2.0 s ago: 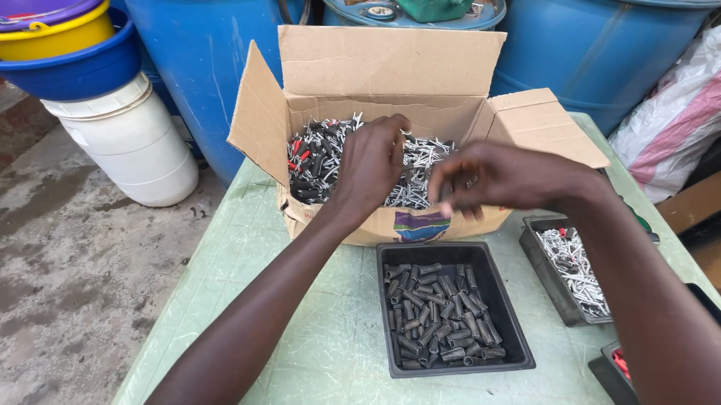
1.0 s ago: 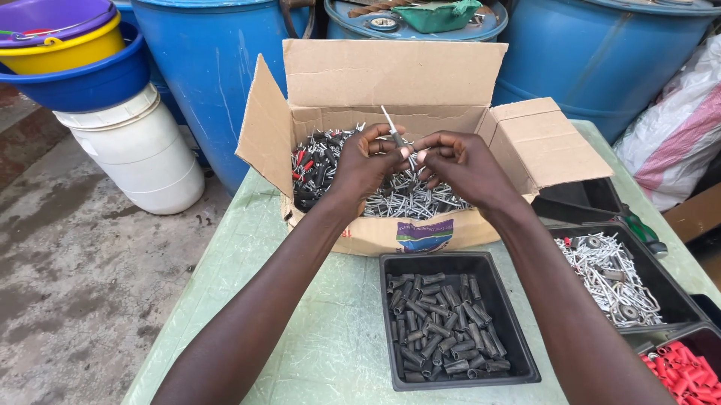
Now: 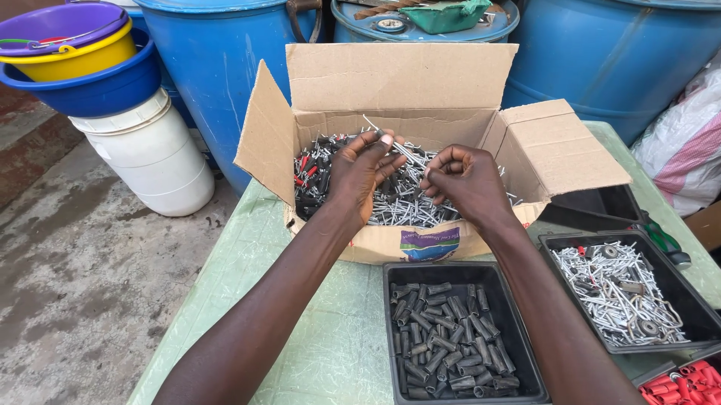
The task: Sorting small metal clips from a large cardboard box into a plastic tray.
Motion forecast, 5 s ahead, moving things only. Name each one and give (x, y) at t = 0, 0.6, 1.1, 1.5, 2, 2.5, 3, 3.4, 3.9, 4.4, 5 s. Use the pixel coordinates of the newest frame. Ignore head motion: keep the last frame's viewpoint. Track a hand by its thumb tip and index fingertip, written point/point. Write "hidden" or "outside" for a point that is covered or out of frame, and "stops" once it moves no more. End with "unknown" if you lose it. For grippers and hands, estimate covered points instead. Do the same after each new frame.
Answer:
black plastic sleeve: (382, 135) (395, 143) (373, 136) (398, 148) (403, 151) (406, 154) (408, 149) (426, 152) (461, 166) hidden hidden
bunch of bent metal clips: (400, 147) (410, 155) (429, 148) (420, 152) (434, 147) (443, 155) hidden hidden hidden hidden hidden
left hand: (390, 140)/(391, 132) (403, 146)/(403, 137) (382, 139)/(380, 125) (406, 153)/(405, 136) (410, 159)/(411, 134) (412, 162)/(418, 144) (405, 157)/(408, 141) (421, 166)/(421, 143) (424, 191)/(432, 194) (424, 203)/(427, 198) (420, 162)/(424, 162)
right hand: (426, 177)/(425, 174) (421, 169)/(415, 159) (433, 160)/(420, 165) (422, 169)/(420, 163) (436, 157)/(426, 156) (435, 158)/(426, 157) (456, 172)/(446, 167) (424, 163)/(420, 143) (455, 178)/(448, 173) (477, 238)/(472, 231) (464, 163)/(449, 163)

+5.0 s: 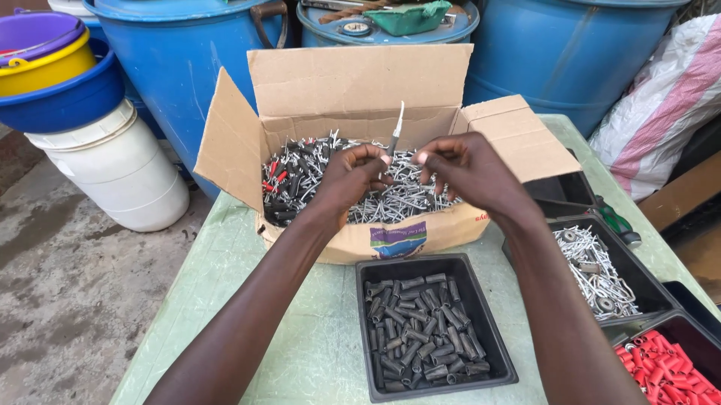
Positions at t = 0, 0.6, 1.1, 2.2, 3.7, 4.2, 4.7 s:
black plastic sleeve: (392, 145) (407, 152) (379, 147) (396, 180) (399, 188) (393, 181) hidden
bunch of bent metal clips: (398, 127) (409, 140) (387, 158) (411, 162) (416, 152) (404, 158) (426, 150)
left hand: (386, 162)/(390, 162) (402, 171)/(408, 172) (387, 153)/(390, 156) (398, 183)/(405, 187) (400, 186)/(412, 189) (396, 177)/(410, 176) (400, 179)/(413, 182)
right hand: (425, 161)/(412, 161) (408, 155)/(405, 160) (398, 168)/(394, 160) (422, 143)/(412, 150) (422, 140)/(417, 142) (410, 158)/(409, 154) (408, 155)/(407, 154)

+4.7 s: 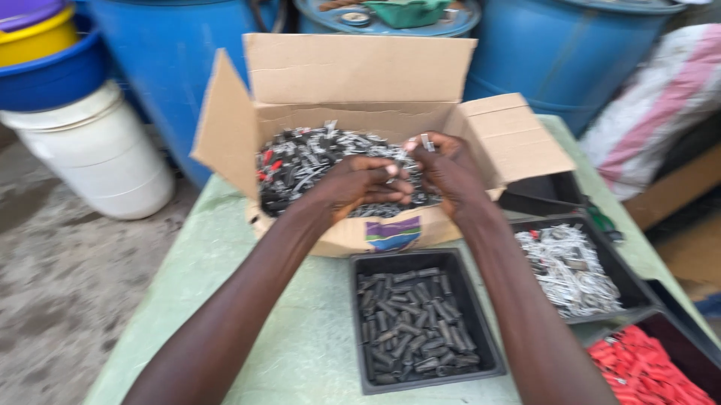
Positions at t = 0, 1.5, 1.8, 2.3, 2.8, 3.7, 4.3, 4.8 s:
bunch of bent metal clips: (425, 143) (428, 149) (440, 148) hidden hidden hidden hidden hidden
black plastic sleeve: hidden hidden hidden hidden hidden hidden (420, 160) (393, 149)
bunch of bent metal clips: hidden hidden hidden hidden hidden hidden (412, 156) (395, 153)
left hand: (398, 171)/(410, 175) (385, 163)/(396, 160) (387, 163)/(391, 155) (383, 162)/(388, 155) (391, 165)/(395, 152) (376, 157)/(389, 153) (388, 163)/(393, 153) (390, 153)/(397, 150)
right hand: (406, 147)/(405, 146) (415, 139)/(416, 143) (437, 162)/(424, 137) (439, 166)/(425, 164) (400, 168)/(376, 151) (432, 172)/(420, 163) (435, 167)/(424, 169) (405, 171)/(403, 168)

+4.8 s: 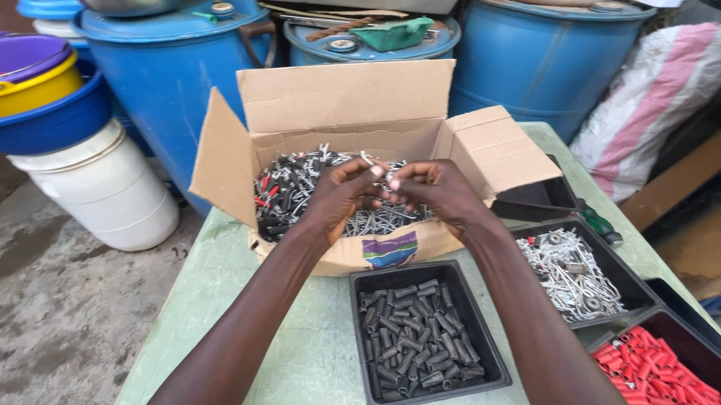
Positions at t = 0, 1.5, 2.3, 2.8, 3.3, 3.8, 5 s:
black plastic sleeve: (381, 169) (363, 159) (391, 176) (414, 250) hidden hidden hidden
bunch of bent metal clips: (383, 172) (408, 154) hidden hidden hidden hidden hidden
black plastic sleeve: hidden hidden hidden hidden hidden (370, 177) (381, 188)
bunch of bent metal clips: hidden hidden hidden hidden hidden (372, 162) (387, 172)
left hand: (379, 173)/(386, 169) (355, 159)/(369, 164) (386, 179)/(389, 175) (345, 163)/(345, 152) (382, 214)/(369, 206) (372, 189)/(376, 172) (378, 196)/(389, 177)
right hand: (394, 189)/(392, 186) (424, 163)/(419, 158) (394, 181)/(379, 161) (419, 248)/(417, 264) (435, 224)/(406, 210) (418, 186)/(410, 175) (392, 174)/(393, 168)

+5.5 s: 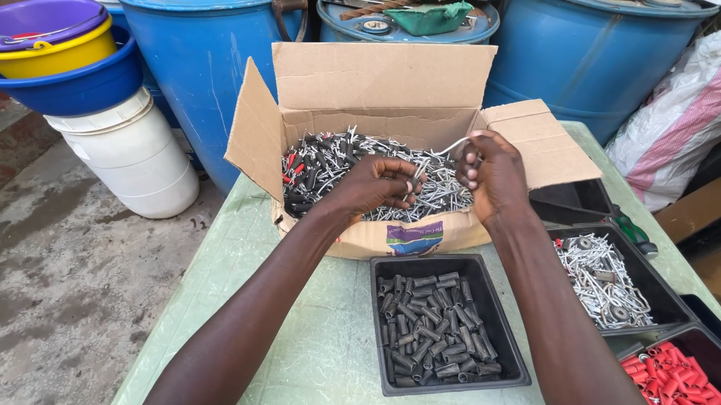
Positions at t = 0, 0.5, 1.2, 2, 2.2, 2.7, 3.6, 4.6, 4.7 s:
black plastic sleeve: (413, 182) (415, 180) (416, 180) (404, 159) (402, 158) (411, 161) hidden hidden hidden
bunch of bent metal clips: (442, 152) (449, 170) (439, 148) hidden hidden hidden hidden hidden hidden
left hand: (409, 191)/(423, 177) (411, 189)/(423, 173) (408, 189)/(421, 172) (404, 158)/(413, 146) (401, 155)/(412, 149) (409, 160)/(411, 150) (393, 195)/(386, 205) (383, 149)/(386, 140) (392, 150)/(392, 141)
right hand: (470, 138)/(470, 135) (455, 147)/(445, 148) (446, 143)/(441, 140) (454, 148)/(444, 138) (426, 162)/(422, 142) (403, 175)/(410, 149) (466, 305)/(429, 266) (429, 167)/(426, 152) (421, 170)/(426, 145)

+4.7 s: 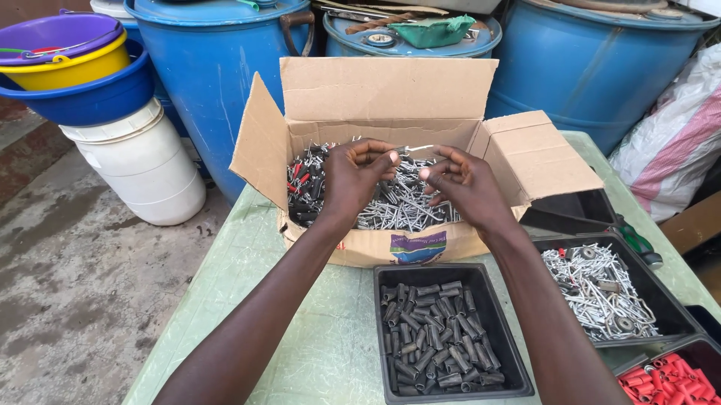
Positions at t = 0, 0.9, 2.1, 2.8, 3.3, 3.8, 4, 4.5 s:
black plastic sleeve: (400, 152) (409, 172) (397, 172) (411, 163) (436, 165) (438, 239) hidden hidden
bunch of bent metal clips: (417, 149) (429, 170) (402, 178) hidden hidden hidden hidden hidden
left hand: (396, 157)/(396, 148) (413, 180)/(414, 163) (395, 167)/(404, 165) (401, 157)/(415, 162) (371, 136)/(398, 139) (365, 143)/(377, 143) (364, 140)/(373, 142) (345, 137)/(345, 128)
right hand: (425, 177)/(430, 152) (422, 178)/(417, 168) (416, 177)/(420, 165) (419, 167)/(421, 157) (428, 172)/(426, 157) (440, 246)/(421, 231) (444, 302)/(435, 283) (383, 196)/(384, 191)

